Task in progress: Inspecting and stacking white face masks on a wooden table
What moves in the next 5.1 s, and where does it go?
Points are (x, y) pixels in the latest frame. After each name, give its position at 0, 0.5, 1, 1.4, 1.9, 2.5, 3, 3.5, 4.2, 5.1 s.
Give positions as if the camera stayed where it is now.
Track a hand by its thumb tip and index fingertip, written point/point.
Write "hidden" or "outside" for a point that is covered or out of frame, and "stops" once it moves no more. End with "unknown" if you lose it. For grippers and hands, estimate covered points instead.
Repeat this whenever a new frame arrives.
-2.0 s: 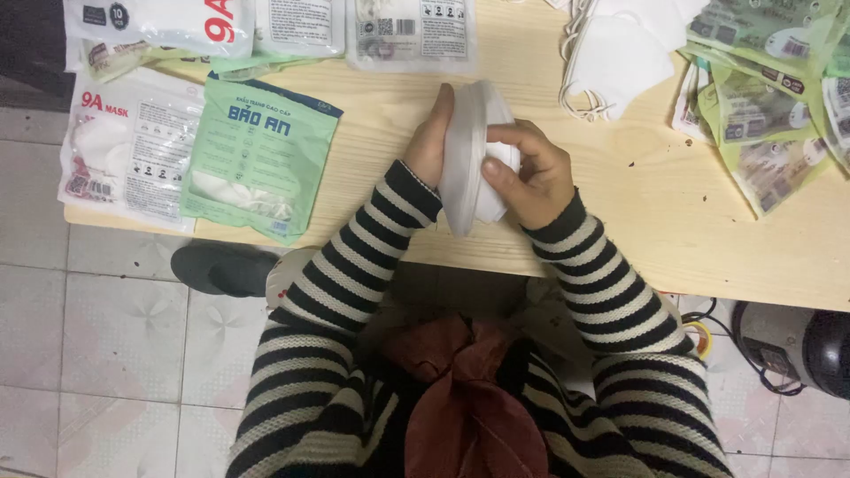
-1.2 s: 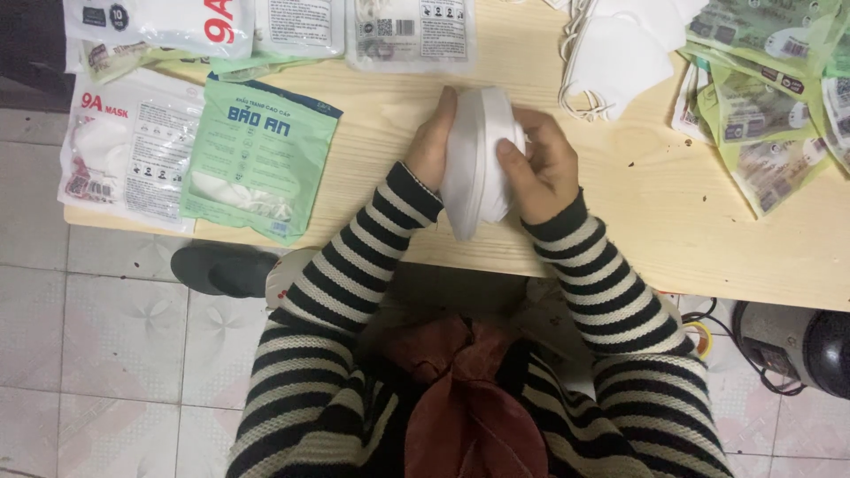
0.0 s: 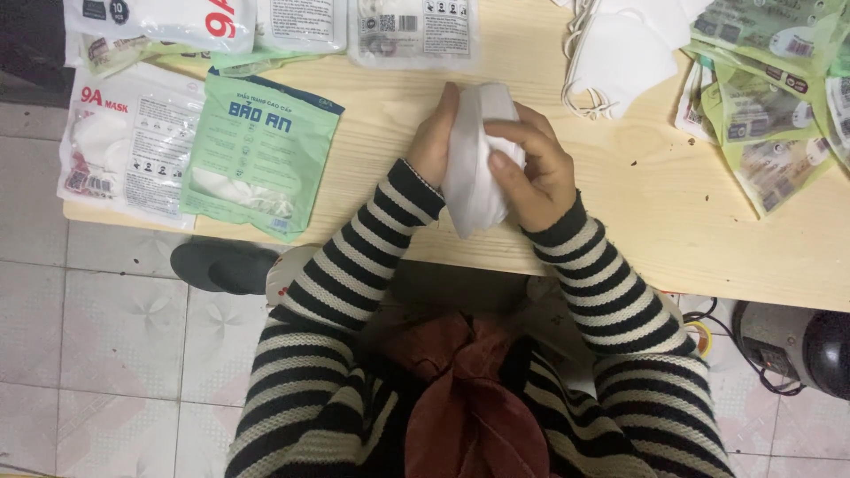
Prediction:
stack of white face masks: (479, 157) (480, 156) (478, 155) (513, 124) (506, 131) (496, 117) (446, 83) (450, 80) (395, 67) (471, 140)
light green clear-window mask pouch: hidden hidden hidden hidden hidden (793, 37) (780, 10) outside hidden (433, 117)
left hand: (451, 80)/(483, 118) (452, 82)/(485, 115) (463, 92)/(472, 106) (490, 106)/(439, 53) (506, 179)/(499, 131) (492, 155)/(501, 139) (461, 123)/(452, 80) (457, 115)/(456, 78) (408, 101)/(414, 73) (467, 168)/(463, 128)
right hand: (495, 155)/(486, 127) (494, 159)/(492, 123) (503, 164)/(545, 76) (536, 138)/(560, 100) (509, 158)/(533, 108) (677, 82)/(670, 73) (768, 75)/(768, 67) (753, 79)/(794, 47) unknown

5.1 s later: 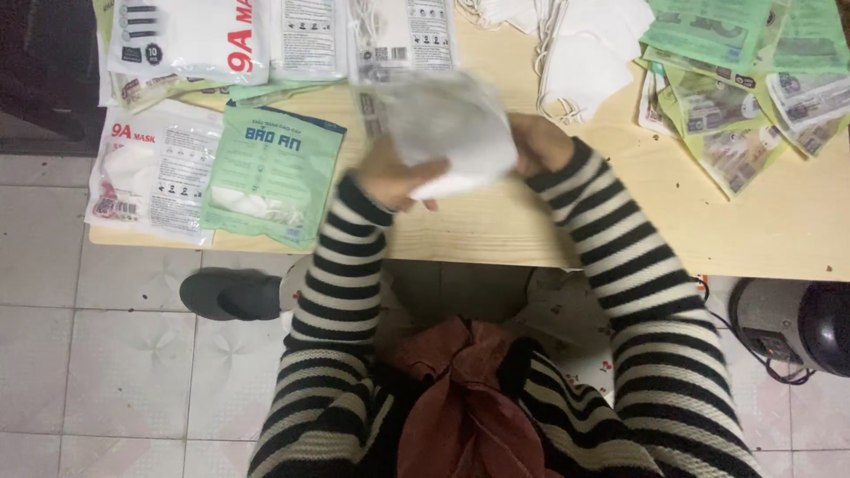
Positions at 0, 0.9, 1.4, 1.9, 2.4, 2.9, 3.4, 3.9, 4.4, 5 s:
stack of white face masks: (452, 135) (631, 114) (615, 128) (508, 154) (497, 160) (490, 172) (459, 182) (469, 183) (347, 57) (323, 13)
light green clear-window mask pouch: (418, 113) (433, 136) (433, 143) (440, 161) (442, 162) (445, 150) (467, 183) (492, 181) (365, 51) (325, 8)
left hand: (450, 156)/(445, 126) (515, 143)/(490, 117) (468, 158)/(474, 133) (480, 167)/(468, 149) (463, 159)/(458, 137) (493, 178)/(496, 142) (525, 226)/(554, 195) (450, 184)/(406, 126) (347, 76)/(306, 63) (345, 81)/(305, 67)
right hand: (497, 133)/(467, 128) (613, 119)/(620, 85) (596, 132)/(596, 99) (499, 163)/(499, 146) (487, 169)/(490, 152) (497, 160)/(502, 141) (564, 200)/(571, 184) (543, 116)/(552, 101) (443, 130)/(430, 99) (392, 1)/outside

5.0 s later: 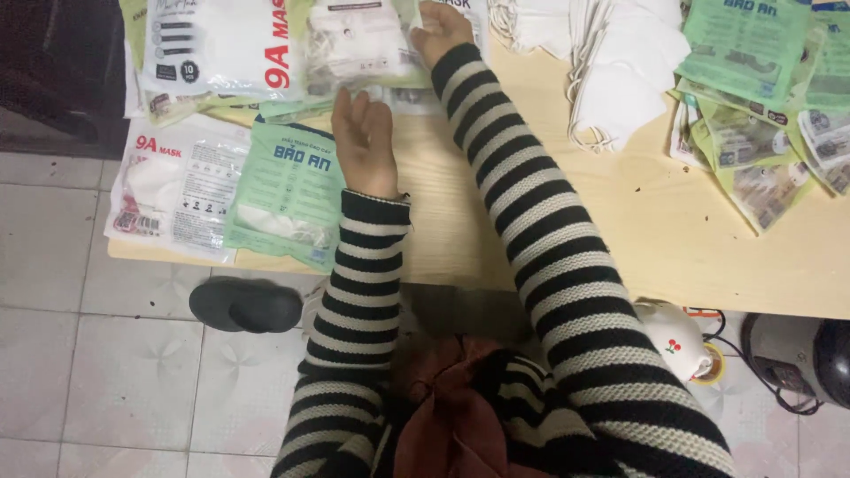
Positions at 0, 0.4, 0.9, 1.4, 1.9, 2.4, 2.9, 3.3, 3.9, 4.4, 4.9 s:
stack of white face masks: (356, 36) (362, 54) (362, 54) (362, 54) (362, 54) (362, 54) (362, 54) hidden hidden hidden hidden
light green clear-window mask pouch: (361, 33) (390, 59) stops
white face mask: hidden hidden (595, 125) (529, 194) (510, 196) (501, 187) (491, 176) (483, 188) (488, 191) (480, 181) hidden
white face mask: hidden hidden hidden (610, 123) (588, 122) (585, 128) (563, 167) (527, 187) (523, 193) (541, 176) (511, 190)
left hand: (380, 109)/(338, 91) (445, 157)/(433, 122) (495, 175)/(497, 172) (506, 170)/(514, 150) (488, 176)/(502, 164) (478, 165)/(485, 161) (472, 156)/(480, 156) (481, 159)/(494, 161) (492, 162)/(503, 171) (468, 156)/(480, 161) (477, 159)/(486, 171)
right hand: (421, 22)/(418, 13) (557, 73)/(556, 61) (607, 122)/(621, 101) (542, 170)/(549, 162) (590, 136)/(621, 100) (613, 119)/(612, 108) (581, 141)/(595, 137) (540, 159)/(549, 152) (530, 165)/(538, 159) (560, 149)/(569, 149) (525, 164)/(535, 163)

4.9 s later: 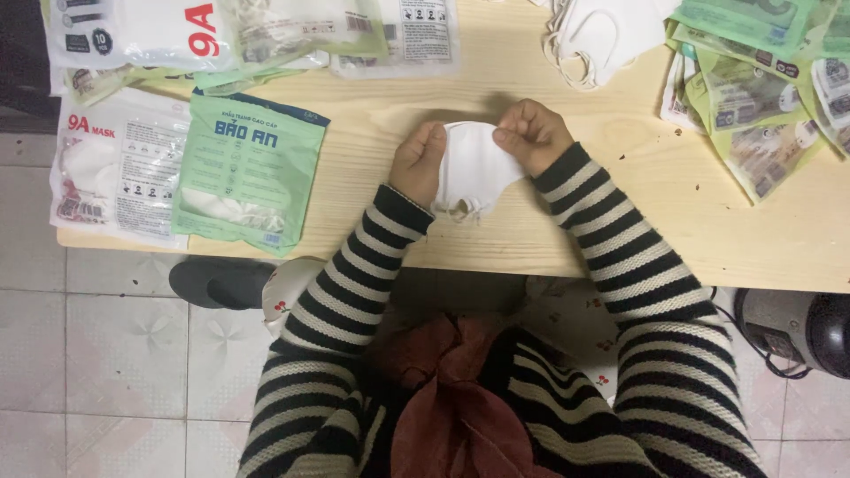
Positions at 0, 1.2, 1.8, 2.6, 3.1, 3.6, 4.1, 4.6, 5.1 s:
white face mask: (604, 29) (573, 103) (572, 95) (489, 166) (477, 158) (481, 158) (472, 155) hidden hidden
white face mask: hidden hidden hidden (576, 92) (560, 98) (562, 98) (569, 90) (484, 164) (479, 162)
left hand: (440, 128)/(452, 141) (443, 132)/(452, 119) (442, 132)/(453, 121) (453, 132)/(466, 132) (446, 133)/(457, 119) (446, 136)/(457, 123) (439, 132)/(447, 117) (446, 126)/(458, 119) (447, 137)/(457, 121)
right hand: (495, 131)/(506, 130) (596, 94)/(599, 80) (609, 75)/(602, 69) (506, 138)/(508, 129) (563, 103)/(590, 80) (564, 109)/(594, 73) (574, 90)/(594, 54) (487, 158)/(490, 135) (563, 85)/(591, 75)

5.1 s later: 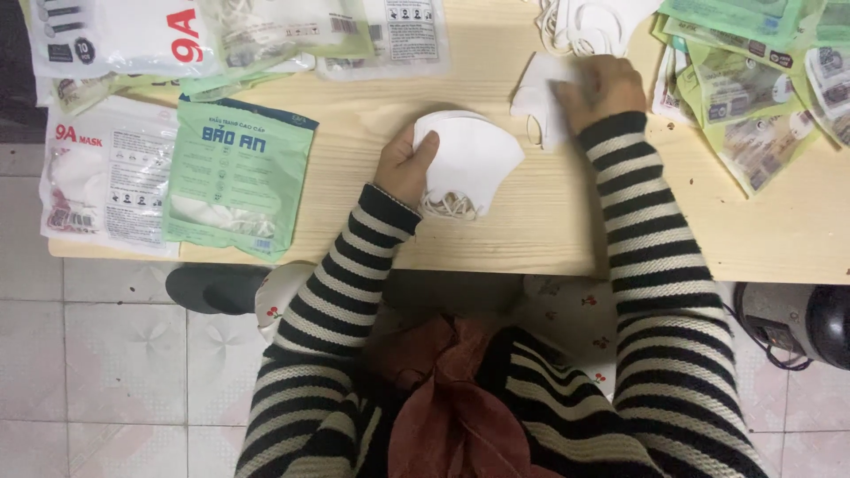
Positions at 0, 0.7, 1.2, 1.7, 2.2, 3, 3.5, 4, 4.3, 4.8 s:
white face mask: (467, 158) (451, 150) hidden hidden hidden hidden hidden hidden hidden hidden
white face mask: (545, 96) (527, 114) (471, 150) (473, 152) (479, 151) (478, 154) (476, 160) (476, 154) (460, 161) hidden
loose pile of white face masks: (595, 23) (595, 23) (595, 23) outside outside (558, 49) (565, 54) (559, 46) stops
white face mask: hidden hidden hidden hidden hidden hidden (557, 79) (561, 73) (522, 118) (481, 154)
left hand: (434, 133)/(444, 117) (424, 128)/(428, 110) (454, 127)/(455, 120) (444, 138)/(450, 129) (448, 138)/(457, 132) (446, 138)/(449, 124) (444, 149)/(462, 142) (450, 140)/(457, 132) (444, 126)/(459, 131) (447, 138)/(459, 131)
right hand: (551, 78)/(579, 67) (531, 117)/(527, 103) (471, 148)/(479, 139) outside outside (568, 89)/(604, 47) (571, 95)/(609, 49) (604, 59)/(600, 58) (547, 100)/(549, 89) (565, 71)/(571, 57)

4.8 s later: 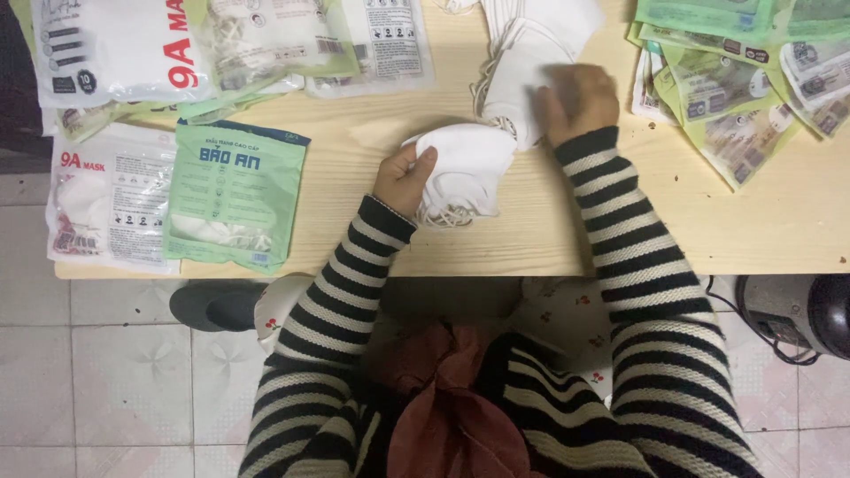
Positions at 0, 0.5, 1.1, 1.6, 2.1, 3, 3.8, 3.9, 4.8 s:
white face mask: (466, 165) (463, 167) (446, 155) hidden hidden hidden hidden hidden hidden
white face mask: (521, 93) (525, 94) (529, 117) (472, 170) (463, 178) (473, 179) (469, 170) (468, 170) hidden
white face mask: hidden hidden hidden (531, 75) (531, 75) (531, 75) (530, 75) (529, 75) (469, 156)
left hand: (432, 151)/(444, 144) (431, 151)/(438, 147) (416, 139)/(431, 129) (428, 141)/(450, 134) (429, 150)/(444, 147) (438, 150)/(458, 156) (430, 149)/(447, 142) (430, 149)/(446, 146) (417, 141)/(433, 129)
right hand: (541, 82)/(546, 69) (545, 102)/(566, 71) (556, 80)/(558, 80) (487, 125)/(493, 129) (456, 164)/(461, 142) (471, 145)/(480, 144) (540, 98)/(572, 66) (543, 96)/(571, 65) (491, 133)/(494, 134)

